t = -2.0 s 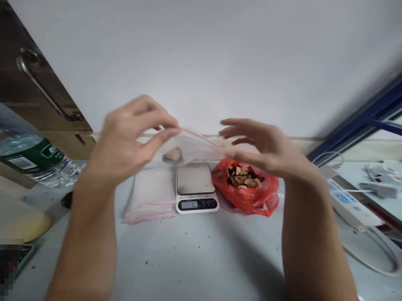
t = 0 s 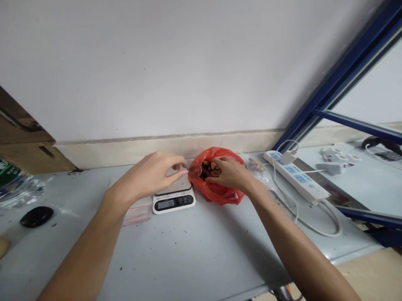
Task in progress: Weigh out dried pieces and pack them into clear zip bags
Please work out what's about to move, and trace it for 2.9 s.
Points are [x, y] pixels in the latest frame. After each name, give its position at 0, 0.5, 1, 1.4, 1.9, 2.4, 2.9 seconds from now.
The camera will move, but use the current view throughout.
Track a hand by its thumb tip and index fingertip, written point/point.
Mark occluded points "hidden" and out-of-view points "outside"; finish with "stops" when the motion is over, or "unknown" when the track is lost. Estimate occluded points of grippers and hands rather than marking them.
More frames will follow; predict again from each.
brown dried piece: hidden hidden hidden hidden hidden [208, 163] [166, 174]
left hand: [184, 169]/[185, 174] [187, 178]/[188, 185] [182, 176]/[184, 177] [175, 174]/[180, 171] [171, 172]/[176, 168] [157, 168]/[161, 166] [148, 175]/[151, 171]
right hand: [208, 177]/[209, 167] [205, 177]/[202, 168] [211, 172]/[202, 171] [202, 172]/[190, 173] [211, 175]/[204, 179] [207, 162]/[207, 162] [162, 175]/[163, 174]

